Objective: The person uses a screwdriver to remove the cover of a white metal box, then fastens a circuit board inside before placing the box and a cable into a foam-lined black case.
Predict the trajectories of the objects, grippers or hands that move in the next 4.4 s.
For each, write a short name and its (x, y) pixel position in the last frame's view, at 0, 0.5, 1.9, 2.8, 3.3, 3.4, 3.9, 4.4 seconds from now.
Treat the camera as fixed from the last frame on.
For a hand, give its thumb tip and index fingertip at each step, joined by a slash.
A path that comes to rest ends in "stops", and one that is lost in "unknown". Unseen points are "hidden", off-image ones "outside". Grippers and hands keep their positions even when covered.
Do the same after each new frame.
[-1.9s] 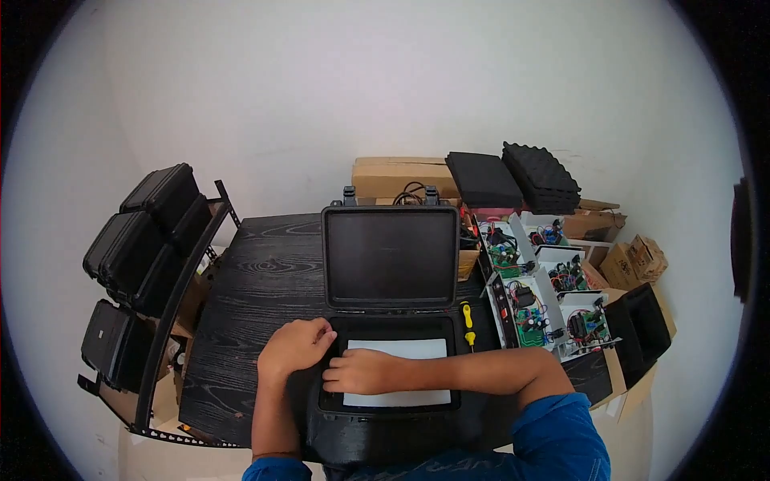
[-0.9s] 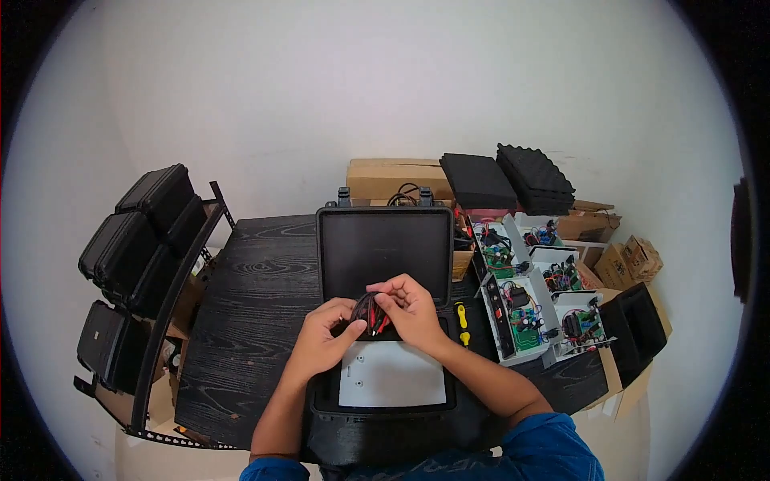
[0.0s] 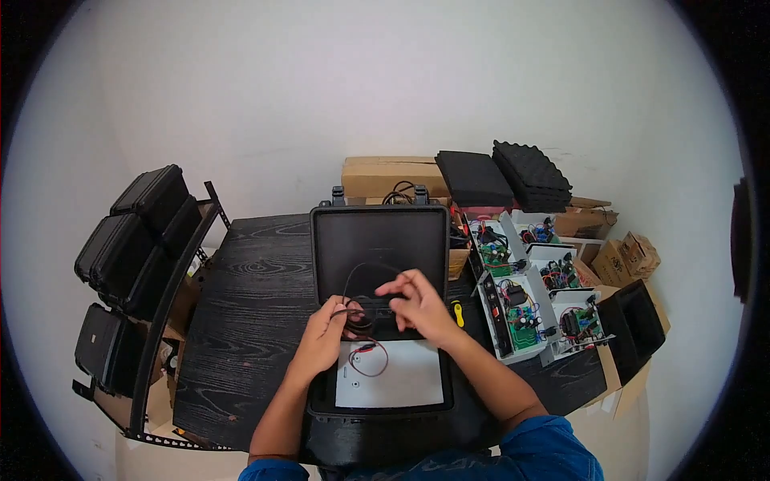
coiled black and red cable: (361, 320) (373, 344) (431, 193) (431, 190) hidden hidden hidden hidden
left hand: (346, 307)/(357, 315) (354, 328)/(357, 325) (373, 363)/(366, 336) (372, 362)/(367, 333) (353, 351)/(347, 328) (340, 349)/(334, 329) (332, 343)/(321, 337) (333, 339)/(322, 334)
right hand: (392, 304)/(395, 286) (367, 329)/(373, 354) (428, 180)/(429, 188) (427, 174)/(424, 179) (429, 214)/(427, 208) (442, 201)/(440, 194) (378, 292)/(379, 289) (352, 367)/(358, 343)

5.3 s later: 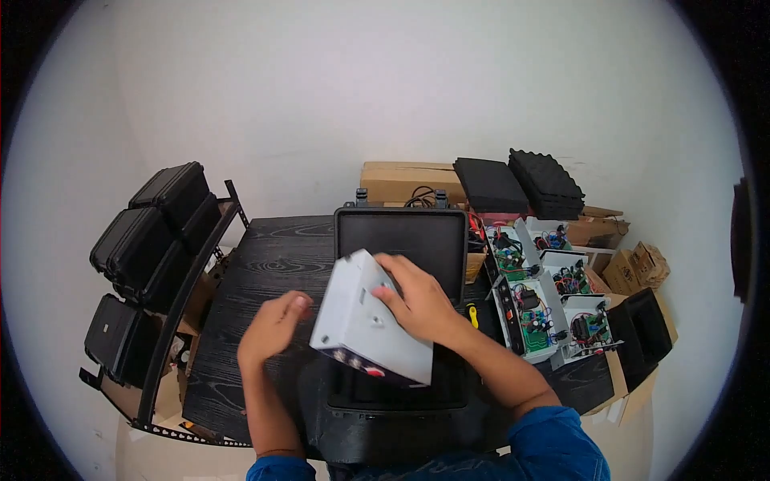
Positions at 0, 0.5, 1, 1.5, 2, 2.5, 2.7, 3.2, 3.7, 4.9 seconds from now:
white metal box: (371, 320) (264, 316) (280, 352) stops
black foam frame insert: (399, 373) (399, 373) (399, 373) (399, 373) (397, 363) (397, 365) (398, 362) (544, 283) (667, 298) (657, 309)
left hand: (302, 299)/(308, 305) (200, 302)/(218, 327) (248, 331)/(239, 346) (251, 325)/(242, 336) (364, 336)/(358, 314) (362, 335)/(356, 316) (351, 320)/(348, 303) (354, 316)/(349, 304) (397, 346)/(394, 330) (386, 363)/(372, 337)
right hand: (376, 291)/(378, 259) (237, 283)/(242, 263) (249, 336)/(255, 319) (307, 268)/(308, 254) (431, 338)/(438, 319) (435, 345)/(439, 330) (441, 340)/(448, 327) (608, 258)/(619, 247) (677, 322)/(683, 312) (491, 345)/(489, 327)

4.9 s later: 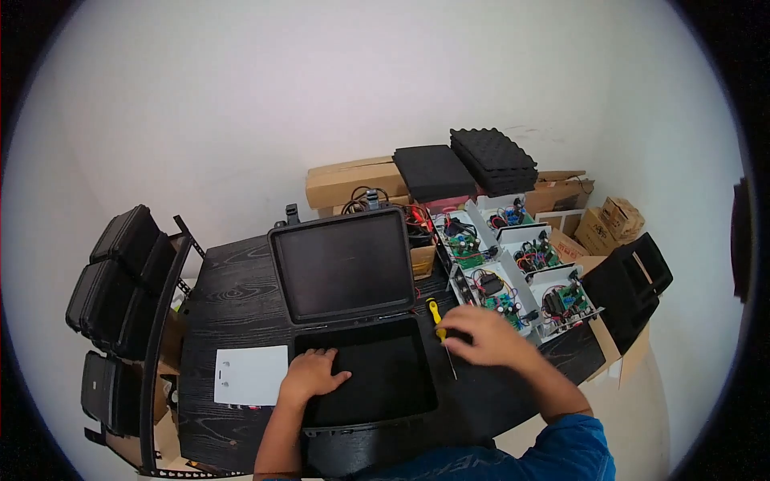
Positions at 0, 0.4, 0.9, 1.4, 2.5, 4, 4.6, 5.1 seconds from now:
flat black foam sheet: (366, 375) (369, 379) (364, 377) (434, 132) (433, 167) stops
black hard plastic case: (354, 321) (354, 321) (354, 321) (354, 321) (354, 321) (362, 373) (362, 369) (372, 374)
left hand: (350, 375)/(333, 350) (353, 370)/(333, 355) (326, 368)/(320, 354) (327, 328)/(318, 306) (334, 333)/(330, 326) (334, 437)/(305, 412) (337, 438)/(287, 398) (333, 436)/(295, 395)
right hand: (447, 345)/(442, 327) (401, 369)/(391, 341) (414, 360)/(406, 331) (483, 166)/(494, 151) (411, 195)/(412, 189) (412, 431)/(409, 399) (421, 426)/(429, 383) (442, 381)/(429, 347)

